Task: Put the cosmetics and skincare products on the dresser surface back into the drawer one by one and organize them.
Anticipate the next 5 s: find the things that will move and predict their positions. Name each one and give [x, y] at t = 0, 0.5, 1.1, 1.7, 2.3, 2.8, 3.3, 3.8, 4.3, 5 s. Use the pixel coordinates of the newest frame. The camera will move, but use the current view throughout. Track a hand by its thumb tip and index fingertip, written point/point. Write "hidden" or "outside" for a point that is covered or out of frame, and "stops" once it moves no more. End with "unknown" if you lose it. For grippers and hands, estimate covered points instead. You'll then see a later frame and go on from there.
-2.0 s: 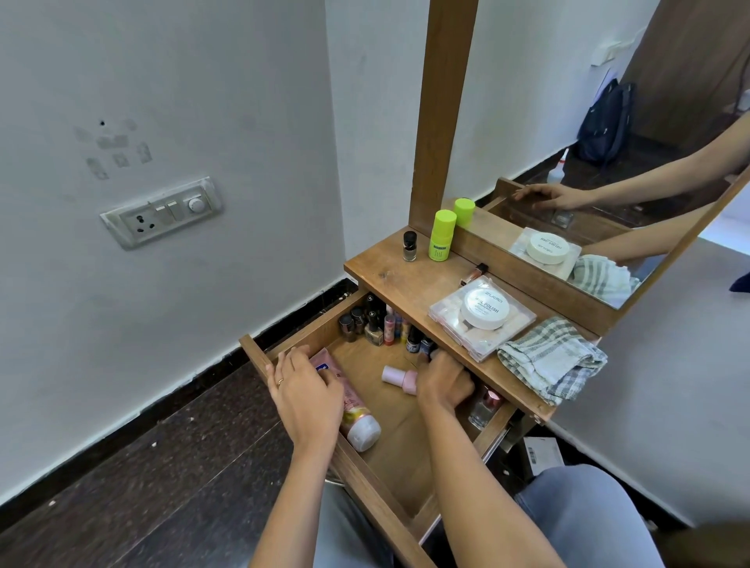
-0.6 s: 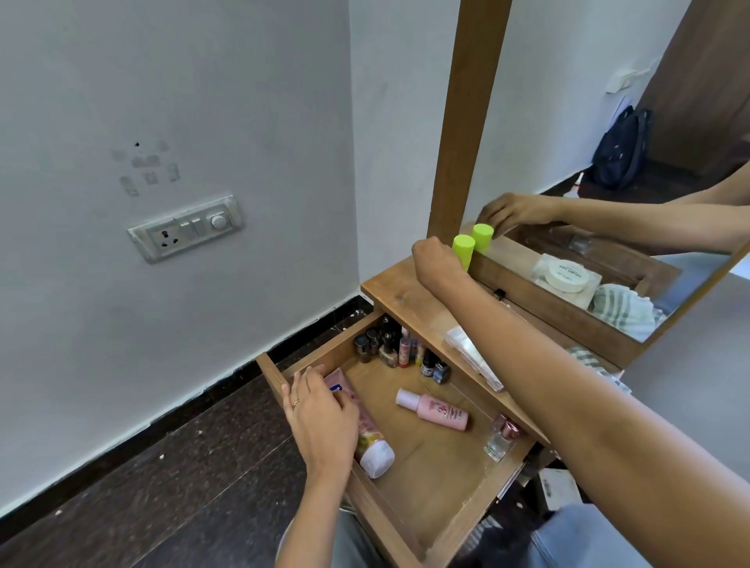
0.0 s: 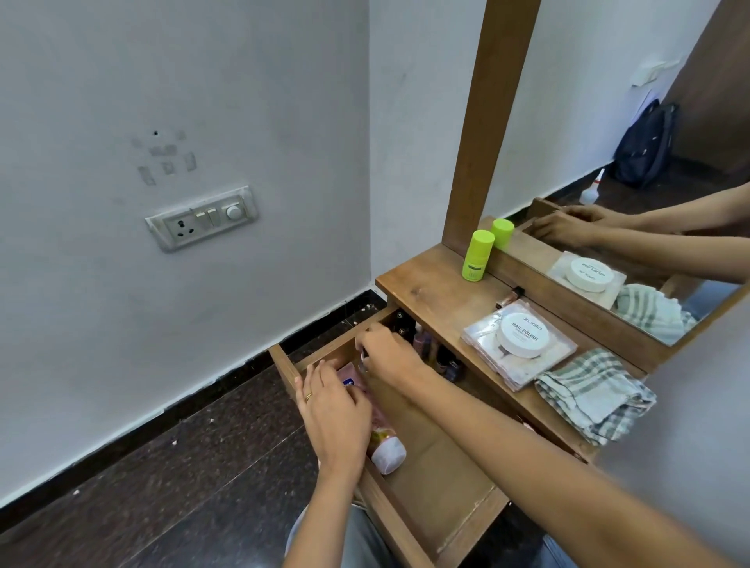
lime green roll-on bottle: [477, 255] [477, 255] [470, 263] [400, 326] [380, 354] [388, 355] stops
slim copper cosmetic bottle with black cap: [510, 299] [510, 299] [510, 299] [510, 299] [510, 299] [510, 299] [482, 282] [450, 264] [437, 313] [424, 364]
right hand: [370, 354]/[364, 348] [369, 341]/[360, 333] [478, 244]/[480, 233] [404, 320]/[397, 297] [389, 353]/[379, 335] [472, 263]/[461, 256] [502, 291]/[499, 277] [460, 269]/[444, 268] [419, 353]/[408, 348] [419, 370]/[420, 364]

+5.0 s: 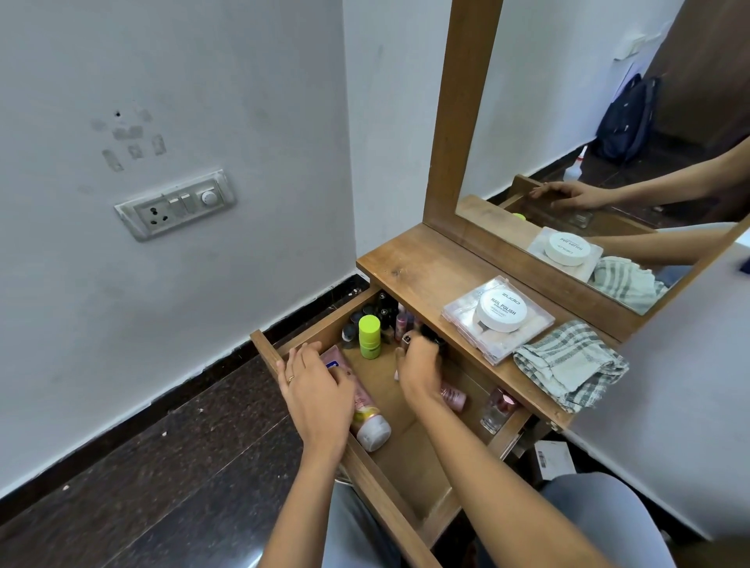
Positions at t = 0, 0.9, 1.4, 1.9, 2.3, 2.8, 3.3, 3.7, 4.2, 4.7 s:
pink bottle with pale cap: [446, 395] [446, 395] [446, 395] [424, 391] [433, 394] [454, 399] [474, 403] [484, 403] [486, 428] [486, 428]
round white jar: [502, 309] [502, 309] [502, 309] [502, 309] [502, 309] [502, 309] [502, 309] [502, 309] [495, 303] [430, 325]
right hand: [402, 349]/[403, 344] [411, 345]/[414, 331] [412, 343]/[415, 335] [431, 383]/[425, 368] [429, 382]/[427, 358] [410, 402]/[439, 368] [423, 425]/[435, 390] [437, 417]/[441, 392] [494, 311]/[504, 280] [417, 342]/[428, 291]

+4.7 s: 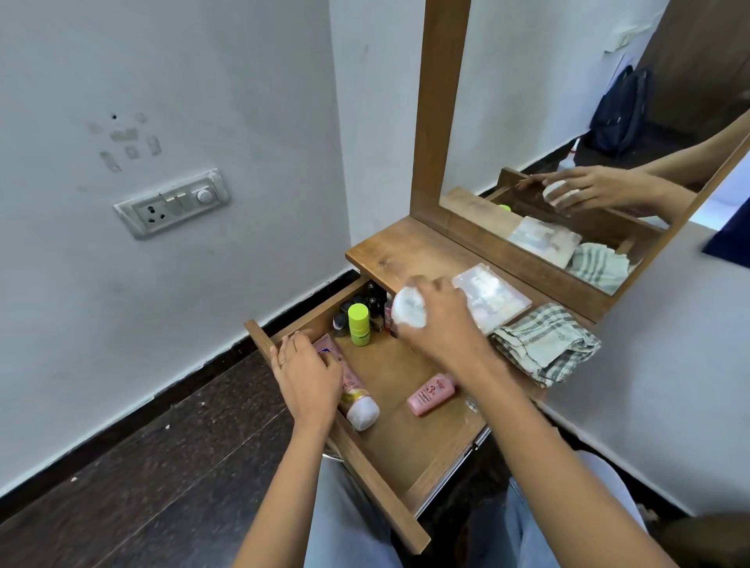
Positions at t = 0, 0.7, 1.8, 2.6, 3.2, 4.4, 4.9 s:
round white jar: [410, 308] [375, 352] stops
clear plastic box of press-on nails: [486, 300] [486, 300] [486, 300] [464, 303] [431, 304] [401, 384] [398, 373]
right hand: [399, 325]/[409, 277] [365, 374]/[388, 336] [388, 364]/[396, 338] [444, 333]/[481, 266] [406, 340]/[446, 264] [388, 413]/[414, 346] [390, 409]/[419, 337]

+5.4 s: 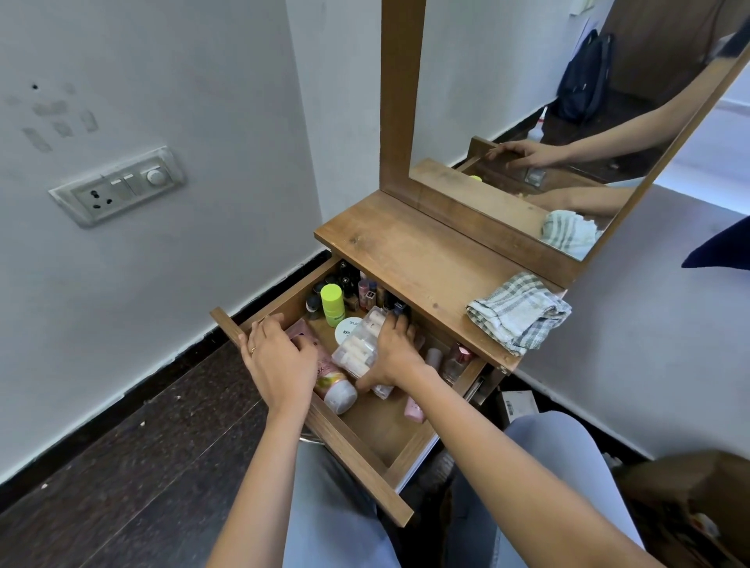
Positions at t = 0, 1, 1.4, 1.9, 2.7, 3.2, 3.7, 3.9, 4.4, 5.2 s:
pink bottle with pale cap: [421, 395] [417, 411] [416, 419] hidden hidden [398, 335] [403, 328] [403, 329] [400, 336] [405, 345]
clear plastic box of press-on nails: [370, 350] [384, 357] [384, 357] [381, 370] [396, 383] [416, 362] stops
right hand: [358, 388]/[393, 311] [414, 413]/[422, 327] [408, 407]/[421, 338] [367, 383]/[369, 324] [375, 388]/[387, 337] [368, 357]/[366, 349] [373, 356]/[371, 341] [371, 355]/[369, 343] [366, 351]/[366, 341] [432, 287]/[441, 262]

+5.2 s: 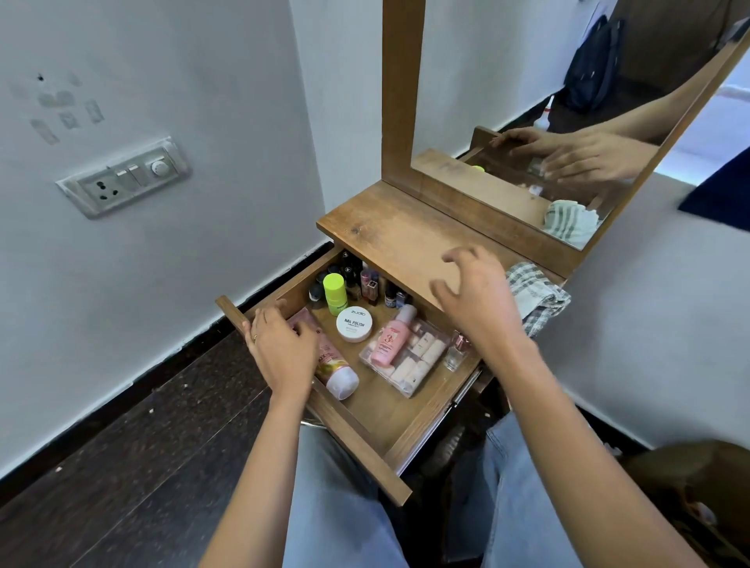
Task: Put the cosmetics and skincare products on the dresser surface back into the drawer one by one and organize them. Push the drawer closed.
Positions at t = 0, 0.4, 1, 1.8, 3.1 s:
wooden drawer: [360, 365] [361, 364] [381, 345] [409, 313] [425, 299]
left hand: [296, 325]/[284, 307] [281, 349]/[254, 338] [308, 331]/[299, 316] [374, 278]/[359, 270] [433, 111]/[406, 57]
right hand: [432, 275]/[441, 251] [458, 304]/[470, 277] [463, 304]/[489, 281] [470, 302]/[494, 280] [500, 176]/[551, 124]

